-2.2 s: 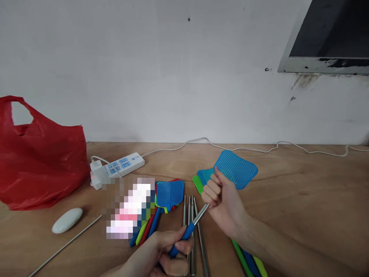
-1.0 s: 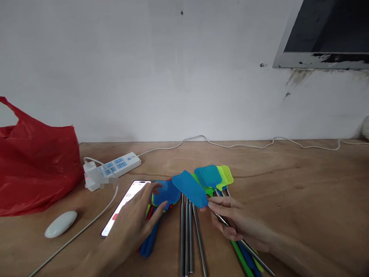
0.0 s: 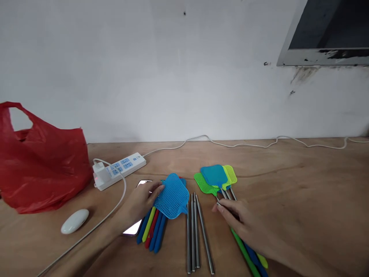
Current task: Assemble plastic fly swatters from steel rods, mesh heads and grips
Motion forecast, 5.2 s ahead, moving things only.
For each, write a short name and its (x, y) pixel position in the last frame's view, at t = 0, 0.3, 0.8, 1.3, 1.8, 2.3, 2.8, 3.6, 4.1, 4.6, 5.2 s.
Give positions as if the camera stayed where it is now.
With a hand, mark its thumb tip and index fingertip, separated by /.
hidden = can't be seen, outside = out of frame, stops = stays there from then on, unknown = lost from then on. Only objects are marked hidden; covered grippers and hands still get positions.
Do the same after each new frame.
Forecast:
blue mesh swatter head: (172, 197) (173, 191) (172, 188) (174, 191) stops
steel rod: (241, 223) (242, 222) (233, 219) (224, 231) (209, 234) stops
lime mesh swatter head: (229, 175) (229, 175) (229, 175) (229, 175) (229, 175) (229, 175) (229, 175) (229, 156) (219, 161) (244, 168) (249, 182)
lime plastic grip: (257, 244) (257, 244) (257, 244) (257, 244) (257, 244) (257, 244) (257, 244) (261, 219) (244, 233) (201, 215) (188, 212)
steel rod: (234, 195) (234, 195) (234, 195) (234, 195) (234, 195) (234, 195) (234, 195) (242, 181) (230, 196) (219, 193) (214, 197)
left hand: (165, 184)/(160, 195) (168, 173)/(167, 182) (182, 197)/(183, 191) (180, 199)/(183, 194) (179, 201)/(183, 195) (181, 202)/(185, 196) (178, 199)/(185, 195) (179, 200)/(183, 201) (181, 202)/(185, 204) (186, 208)/(190, 215) (189, 216)/(188, 221)
right hand: (218, 207)/(215, 219) (209, 197)/(208, 211) (218, 180)/(213, 186) (210, 209)/(206, 207) (217, 198)/(213, 199) (221, 196)/(225, 201) (236, 194)/(240, 199) (233, 179)/(241, 183) (225, 182)/(222, 193) (224, 183)/(217, 190) (233, 184)/(221, 184)

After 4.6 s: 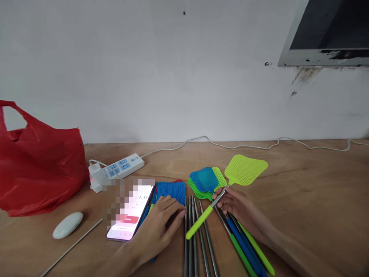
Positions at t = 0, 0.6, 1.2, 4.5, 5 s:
lime mesh swatter head: (245, 170) (251, 185) (239, 189) (255, 174) (214, 169)
lime plastic grip: (199, 222) (185, 218) (182, 226) hidden (155, 219)
steel rod: (219, 198) (212, 202) (202, 212) (219, 210) (238, 233)
left hand: (184, 212)/(188, 220) (187, 221)/(186, 225) (192, 224)/(187, 232) unknown
right hand: (225, 186)/(217, 194) (233, 187)/(220, 186) (223, 192)/(212, 200) (232, 190)/(228, 202) (222, 194)/(223, 215)

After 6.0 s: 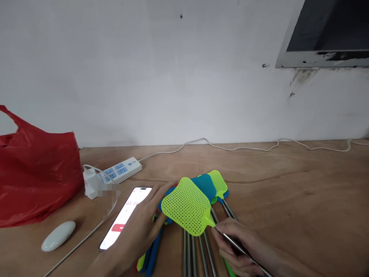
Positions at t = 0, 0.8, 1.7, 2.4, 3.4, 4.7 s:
lime mesh swatter head: (187, 205) (187, 209) (171, 201) (177, 198) stops
steel rod: (242, 250) (237, 245) (232, 224) (239, 224) (224, 222) (220, 230)
left hand: (167, 205)/(178, 180) (176, 201)/(170, 217) (164, 185)/(162, 193) (179, 214)/(185, 203) (180, 218)/(187, 204) (177, 220)/(188, 219)
right hand: (215, 225)/(228, 251) (210, 229)/(235, 262) (217, 209)/(206, 221) (219, 201)/(212, 217) (218, 202)/(209, 201) (211, 223)/(204, 214)

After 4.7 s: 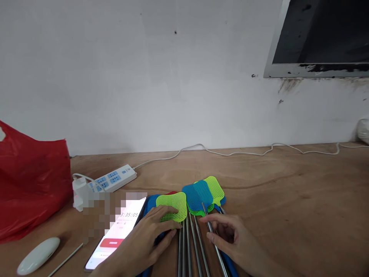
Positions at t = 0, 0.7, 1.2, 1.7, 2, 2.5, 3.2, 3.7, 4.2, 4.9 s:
steel rod: (214, 240) (212, 244) (208, 251) stops
blue mesh swatter head: (197, 196) (197, 196) (197, 196) (197, 196) (197, 196) (197, 196) (222, 176) (235, 187) (240, 188) (238, 200)
blue plastic grip: (231, 266) (231, 266) (231, 266) (231, 266) (231, 266) (231, 266) (229, 264) (192, 259) (179, 249) (170, 245)
steel rod: hidden hidden hidden hidden (213, 223) (219, 228) (224, 216) (215, 218) (206, 218) (195, 224)
left hand: (171, 231)/(184, 230) (172, 229)/(184, 230) (172, 237)/(182, 236) (172, 242)/(178, 243) (173, 246)/(178, 248) (173, 250)/(176, 252) (173, 237)/(178, 242) (175, 232)/(182, 239) (186, 253)/(186, 249) (178, 244)/(181, 245)
right hand: (207, 233)/(201, 223) (209, 244)/(199, 237) (209, 247)/(200, 242) (210, 245)/(212, 251) (218, 230)/(216, 228) (222, 235)/(214, 226) (219, 206)/(216, 203) (221, 202)/(216, 206) (228, 198)/(213, 211) (222, 208)/(215, 223)

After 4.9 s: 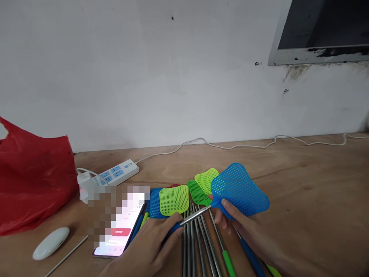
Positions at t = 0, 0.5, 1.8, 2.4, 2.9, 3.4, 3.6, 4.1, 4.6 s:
blue mesh swatter head: (239, 191) (255, 172) (240, 183) (235, 181) (240, 174) (239, 174) (258, 161) (204, 176) (197, 185)
blue plastic grip: (170, 233) (168, 232) (175, 234) (179, 247) (183, 238) (188, 253) (174, 254) (151, 257) (149, 258)
steel rod: (196, 215) (208, 204) (201, 212) (201, 220) (206, 214) (211, 218) (225, 205) (250, 244) (251, 245)
left hand: (179, 233)/(183, 233) (181, 231)/(184, 232) (185, 234)/(189, 229) (193, 232)/(186, 255) (197, 235)/(197, 247) (200, 237)/(186, 266) unknown
right hand: (222, 199)/(216, 213) (241, 177)/(251, 195) (219, 197)/(214, 197) (210, 200)/(211, 203) (215, 199)/(208, 202) (222, 195)/(221, 203) (238, 180)/(237, 186) (217, 196)/(218, 214) (214, 203)/(216, 225)

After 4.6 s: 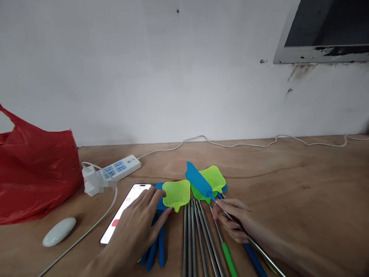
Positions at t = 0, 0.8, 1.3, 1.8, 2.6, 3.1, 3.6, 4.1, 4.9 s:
blue mesh swatter head: (199, 181) (163, 181) (167, 201) (171, 199) (172, 196) (173, 196) (167, 195) stops
steel rod: (249, 238) (246, 243) (247, 231) (247, 231) (246, 231) (247, 230) (251, 230) (251, 235) (240, 224)
left hand: (168, 205)/(166, 199) (162, 178)/(158, 169) (168, 176)/(166, 183) (174, 227)/(178, 186) (183, 214)/(186, 179) (186, 215)/(188, 181) (186, 245)/(180, 238) (182, 259)/(157, 257) (189, 241)/(178, 248)
right hand: (215, 198)/(216, 219) (224, 222)/(224, 236) (218, 205)/(226, 229) (212, 194)/(218, 214) (215, 193)/(219, 212) (217, 190)/(215, 205) (223, 184)/(217, 181) (226, 184)/(223, 193) (229, 184)/(224, 181)

